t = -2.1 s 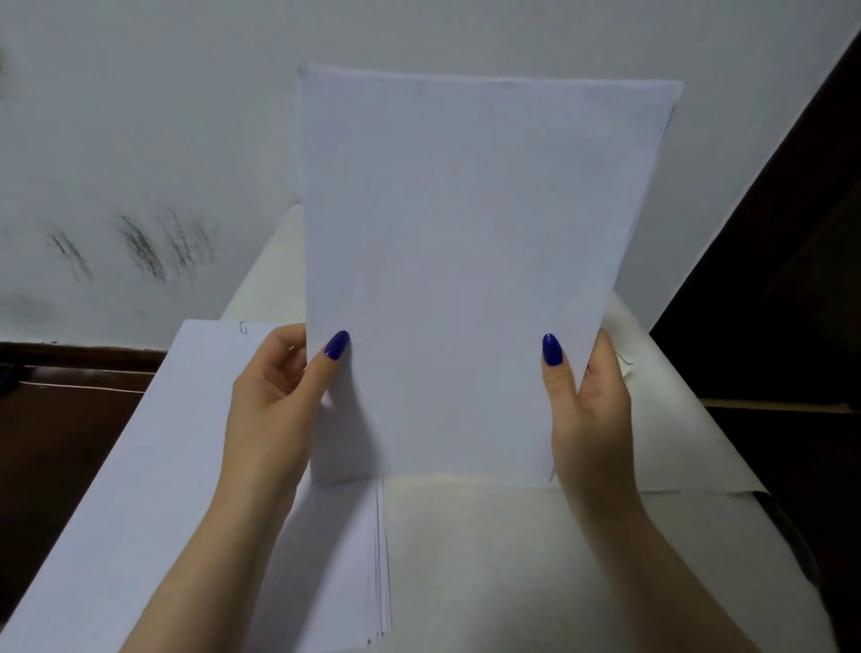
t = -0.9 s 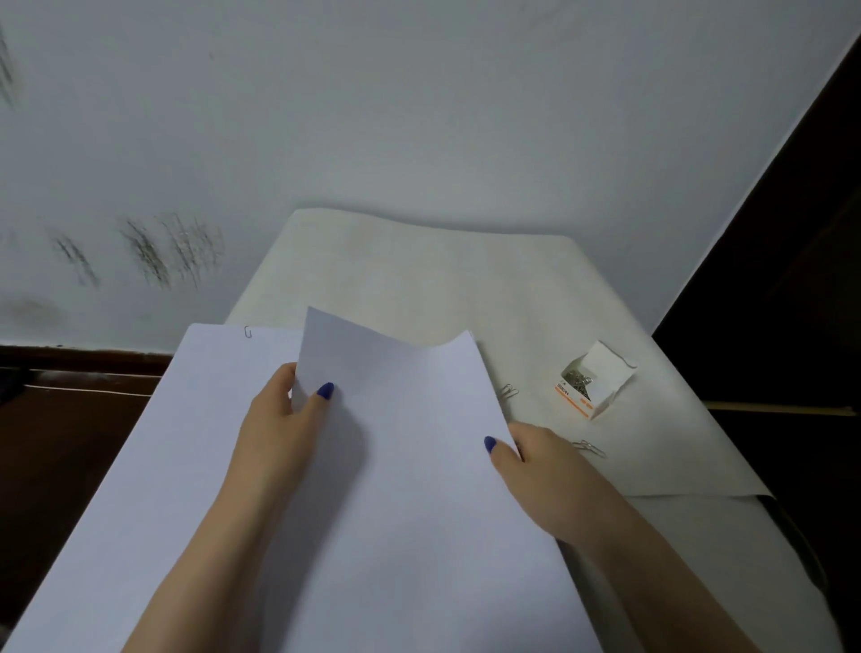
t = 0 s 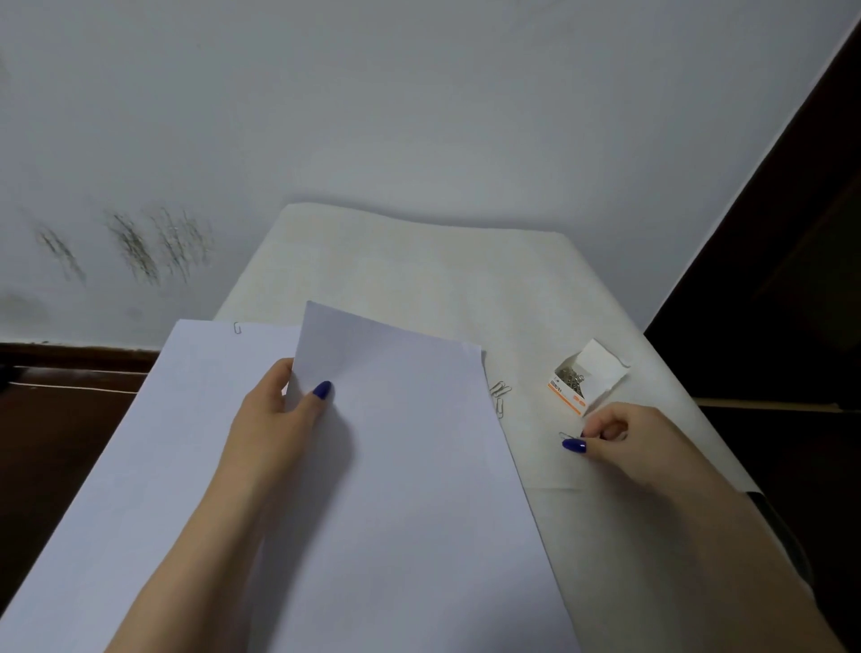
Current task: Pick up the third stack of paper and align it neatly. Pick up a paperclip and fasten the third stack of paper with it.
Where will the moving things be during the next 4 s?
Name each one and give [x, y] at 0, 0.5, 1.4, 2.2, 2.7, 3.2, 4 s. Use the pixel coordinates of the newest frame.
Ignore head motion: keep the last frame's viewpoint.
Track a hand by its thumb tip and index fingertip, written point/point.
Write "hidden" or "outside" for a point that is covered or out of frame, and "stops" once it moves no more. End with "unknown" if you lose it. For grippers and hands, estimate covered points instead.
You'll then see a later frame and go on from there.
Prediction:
stack of white paper: [404, 491] [404, 493] [414, 483] [411, 508] [418, 522] [419, 525] [419, 533]
metal paperclip: [570, 436] [586, 421] [508, 354] [425, 369] [420, 358] [422, 372] [420, 381]
left hand: [325, 381]/[330, 376] [330, 380]/[334, 371] [346, 378]/[352, 362] [365, 365]/[368, 369] [386, 364]/[399, 378] [387, 365]/[397, 376] [390, 369]/[404, 371]
right hand: [569, 446]/[584, 441] [587, 410]/[594, 413] [504, 340]/[483, 354] [425, 354]/[427, 373] [423, 335]/[413, 353] [417, 341]/[416, 370] [398, 390]/[424, 402]

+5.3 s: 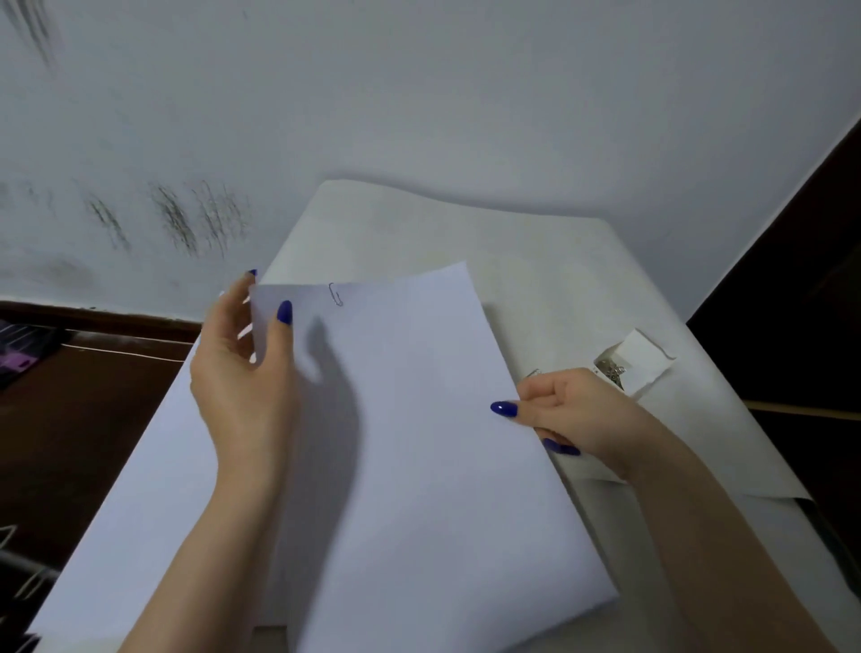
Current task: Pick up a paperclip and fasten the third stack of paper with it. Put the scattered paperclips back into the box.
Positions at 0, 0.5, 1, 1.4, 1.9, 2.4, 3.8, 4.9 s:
stack of white paper: [410, 451] [329, 454] [307, 459] [321, 417] [386, 294] [436, 256] [411, 415] [428, 423]
pile of clipped white paper: [175, 491] [175, 491] [284, 467] [300, 431] [380, 281] [442, 233] hidden hidden
metal paperclip: [335, 294] [304, 307] [285, 300] [335, 227] [340, 102] [384, 71] [390, 292] [401, 300]
left hand: [281, 300]/[253, 271] [277, 365]/[185, 335] [245, 349]/[179, 314] [226, 295]/[224, 291] [258, 257]/[259, 244] [307, 276]/[327, 268] [321, 371]/[321, 350] [341, 377]/[319, 337]
right hand: [492, 403]/[550, 423] [418, 406]/[414, 395] [400, 421]/[399, 389] [417, 396]/[424, 379] [506, 316]/[484, 324] [566, 315]/[539, 354] [500, 392]/[510, 423] [606, 422]/[627, 420]

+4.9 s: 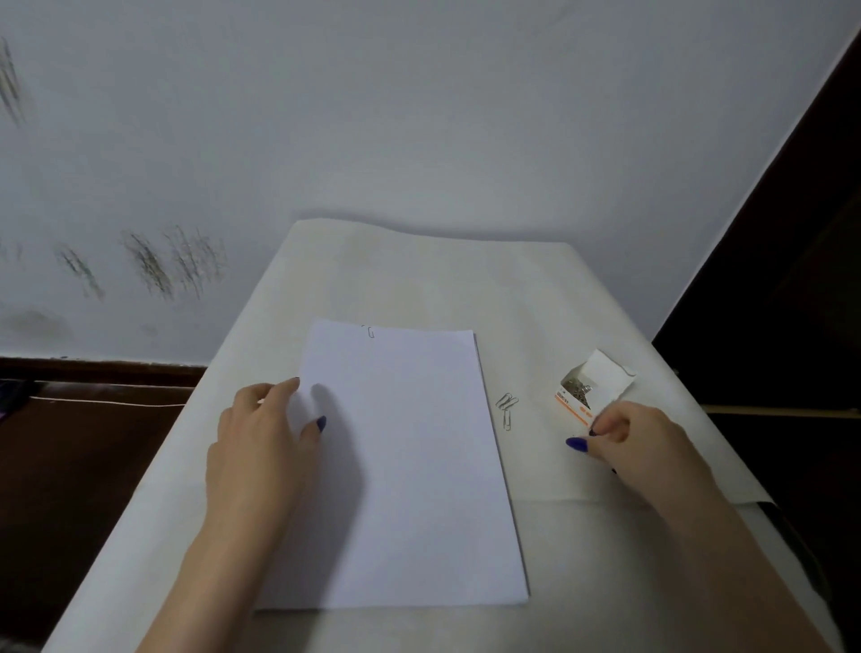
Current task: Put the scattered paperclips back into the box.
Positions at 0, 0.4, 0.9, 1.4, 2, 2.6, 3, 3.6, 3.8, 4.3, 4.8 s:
metal paperclip: [589, 446] [585, 444] [548, 379] hidden hidden hidden hidden hidden hidden hidden hidden
bunch of metal paperclips: [506, 401] [506, 401] [506, 401] [506, 401] [527, 423] [532, 428] [576, 374] [586, 371] hidden hidden hidden
metal paperclip: [507, 420] [507, 420] [507, 420] [507, 420] [507, 420] [507, 420] [507, 420] [507, 420] [507, 420] [504, 418] [525, 409]
left hand: [312, 416]/[289, 377] [318, 415]/[298, 378] [345, 405]/[344, 385] [368, 410]/[365, 388] stops
right hand: [575, 441]/[594, 438] [585, 437]/[585, 440] [550, 373]/[547, 373] [504, 417]/[499, 394] [534, 404]/[526, 404] [533, 422]/[527, 422] [575, 369]/[577, 375] [607, 371]/[590, 364] [600, 368]/[585, 360] [498, 409]/[512, 412] [532, 402]/[527, 404]

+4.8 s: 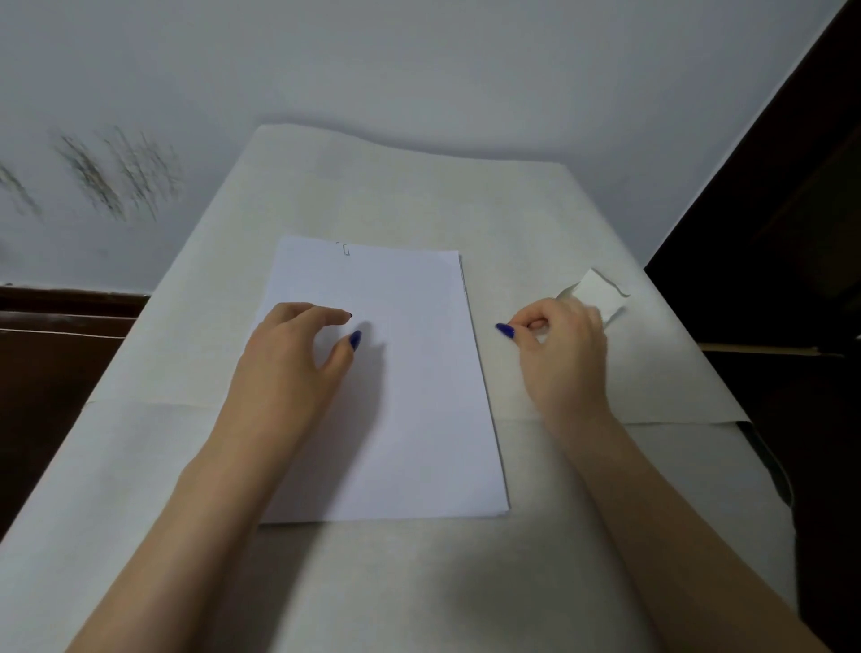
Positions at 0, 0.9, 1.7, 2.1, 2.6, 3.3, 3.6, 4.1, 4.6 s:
small paperclip box: [592, 299] [592, 299] [574, 316] [567, 324] [565, 319] [565, 317] [553, 314] [513, 319] [509, 324]
left hand: [347, 328]/[345, 306] [349, 331]/[347, 308] [352, 331]/[347, 307] [351, 331]/[347, 308] [354, 333]/[349, 310] [325, 330]/[289, 294] [334, 339]/[286, 295] [342, 340]/[299, 298] [349, 344]/[317, 313]
right hand: [519, 323]/[515, 326] [578, 289]/[570, 285] [573, 308]/[573, 287] [574, 311]/[568, 306] [567, 326]/[567, 291] [567, 330]/[556, 294] [554, 321]/[556, 282] [494, 329]/[513, 293] [505, 327]/[496, 287]

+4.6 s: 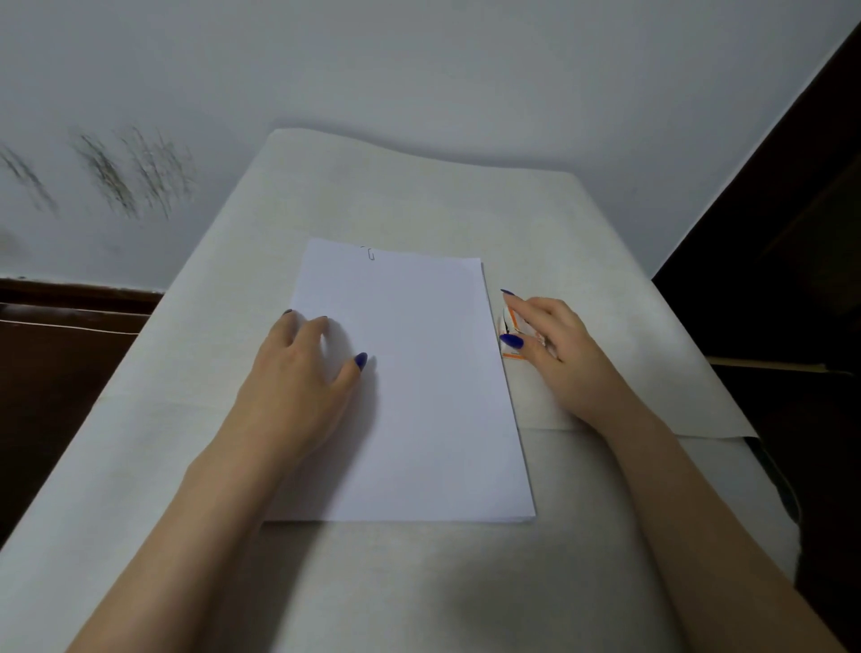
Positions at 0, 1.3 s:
right hand: [513, 335]/[505, 295] [496, 333]/[489, 292]

